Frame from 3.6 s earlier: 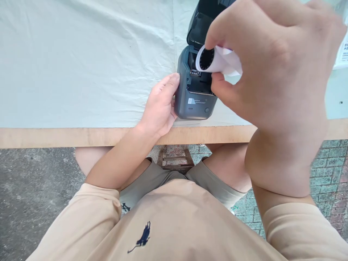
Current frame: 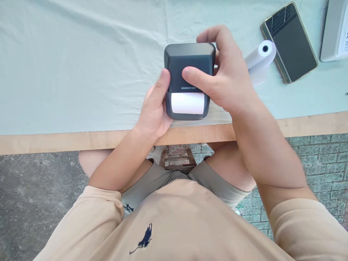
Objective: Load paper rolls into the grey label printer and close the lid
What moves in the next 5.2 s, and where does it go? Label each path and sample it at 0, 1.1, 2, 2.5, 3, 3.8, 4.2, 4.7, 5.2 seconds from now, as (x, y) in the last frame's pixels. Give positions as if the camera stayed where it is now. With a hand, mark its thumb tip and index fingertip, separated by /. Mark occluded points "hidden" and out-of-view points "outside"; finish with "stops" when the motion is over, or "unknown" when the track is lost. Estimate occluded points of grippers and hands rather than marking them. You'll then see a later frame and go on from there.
grey label printer: (189, 80) (194, 79) (185, 73) (187, 73) (190, 76) (187, 77) (184, 75) (183, 74) (192, 80)
thin paper roll with wide black core: (188, 102) (197, 82) (235, 54) (235, 57) stops
thick paper roll with narrow core: (258, 58) hidden hidden (254, 58) (226, 53) (198, 71) (190, 76) (181, 76) (194, 84)
left hand: (170, 64)/(187, 74) (170, 70)/(183, 79) (159, 65)/(178, 73) (160, 65)/(179, 70) (165, 65)/(183, 72) (163, 68)/(180, 73) (159, 65)/(175, 78) (157, 53)/(173, 85) (189, 100)/(186, 81)
right hand: (182, 72)/(197, 52) (206, 81)/(208, 81) (232, 58)/(232, 45) (253, 68)/(248, 49) (235, 58)/(208, 12) (219, 77)/(198, 60) (202, 101)/(187, 91) (202, 96)/(188, 101) (240, 4)/outside

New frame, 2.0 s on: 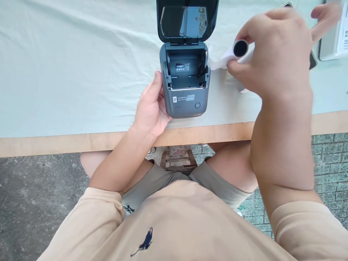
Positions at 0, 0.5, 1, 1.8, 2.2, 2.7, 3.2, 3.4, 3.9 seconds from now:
grey label printer: (185, 75) (187, 74) (190, 77) (187, 78) (184, 76) (182, 75) (192, 82) (193, 85) (189, 84)
thick paper roll with narrow core: hidden (253, 58) (225, 54) (198, 72) (190, 78) (181, 78) (194, 85) (194, 104) (185, 109)
left hand: (159, 67)/(178, 74) (160, 67)/(178, 71) (165, 67)/(182, 73) (163, 70)/(180, 75) (159, 67)/(174, 79) (156, 56)/(173, 86) (189, 101)/(185, 82) (191, 101)/(186, 85) (176, 72)/(185, 80)
right hand: (232, 59)/(231, 45) (253, 68)/(248, 49) (234, 59)/(206, 14) (218, 77)/(198, 61) (202, 101)/(187, 92) (201, 96)/(187, 102) (237, 6)/outside (212, 56)/(202, 38) (188, 84)/(188, 53)

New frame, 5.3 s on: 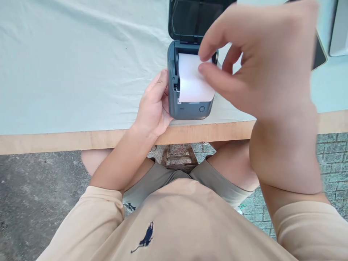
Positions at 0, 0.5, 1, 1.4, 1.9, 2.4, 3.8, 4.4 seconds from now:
grey label printer: (192, 75) (195, 85) (189, 73) (191, 73) (189, 72) (190, 73) (192, 76) (186, 72)
thin paper roll with wide black core: (238, 51) (238, 51) (238, 51) (238, 51) (238, 48) (242, 85) (196, 72) (185, 73)
thick paper roll with narrow core: (195, 73) (204, 91) (295, 12) (270, 38) stops
left hand: (165, 67)/(180, 69) (177, 75)/(189, 80) (162, 64)/(178, 66) (163, 63)/(178, 72) (163, 62)/(179, 71) (164, 62)/(180, 71) (165, 64)/(179, 76) (161, 62)/(181, 73)
right hand: (203, 76)/(196, 68) (212, 91)/(216, 89) (268, 46)/(282, 21) (250, 67)/(256, 32) (228, 61)/(231, 53) (219, 98)/(241, 52) (193, 79)/(191, 69) (189, 95)/(194, 96)

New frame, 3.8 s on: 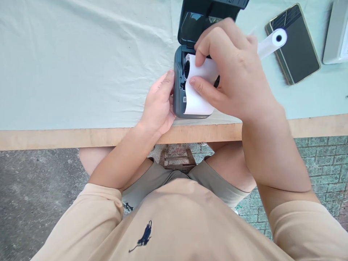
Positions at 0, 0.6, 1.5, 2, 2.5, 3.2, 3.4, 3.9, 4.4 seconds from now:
grey label printer: (195, 78) (190, 74) (195, 83) (194, 81) (196, 77) (184, 68) (182, 67) (185, 70) (192, 72)
thin paper roll with wide black core: (200, 74) (190, 74) (194, 102) (189, 104) (200, 78) (268, 38) (239, 68) (229, 82) (229, 82)
thick paper roll with narrow core: (270, 44) (270, 44) (270, 44) (270, 44) (270, 44) (270, 44) (270, 44) (267, 44) (208, 95)
left hand: (170, 65)/(183, 77) (166, 62)/(185, 74) (185, 73)/(192, 76) (168, 69)/(181, 75) (173, 67)/(181, 74) (160, 64)/(177, 67) (157, 62)/(175, 65) (162, 62)/(180, 65) (167, 67)/(181, 74)
right hand: (197, 81)/(195, 70) (192, 95)/(197, 96) (192, 77)/(200, 54) (201, 95)/(196, 43) (208, 56)/(204, 63) (250, 65)/(268, 53) (236, 84)/(239, 69) (257, 60)/(269, 30) (197, 105)/(186, 92)

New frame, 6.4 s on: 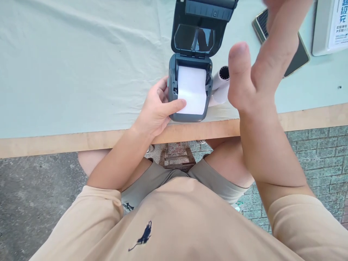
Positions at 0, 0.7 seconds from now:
grey label printer: (190, 80) (188, 89)
thick paper roll with narrow core: (192, 85) (186, 111)
left hand: (190, 99)/(183, 81) (181, 82)/(180, 83)
right hand: (238, 43)/outside (186, 89)/(188, 70)

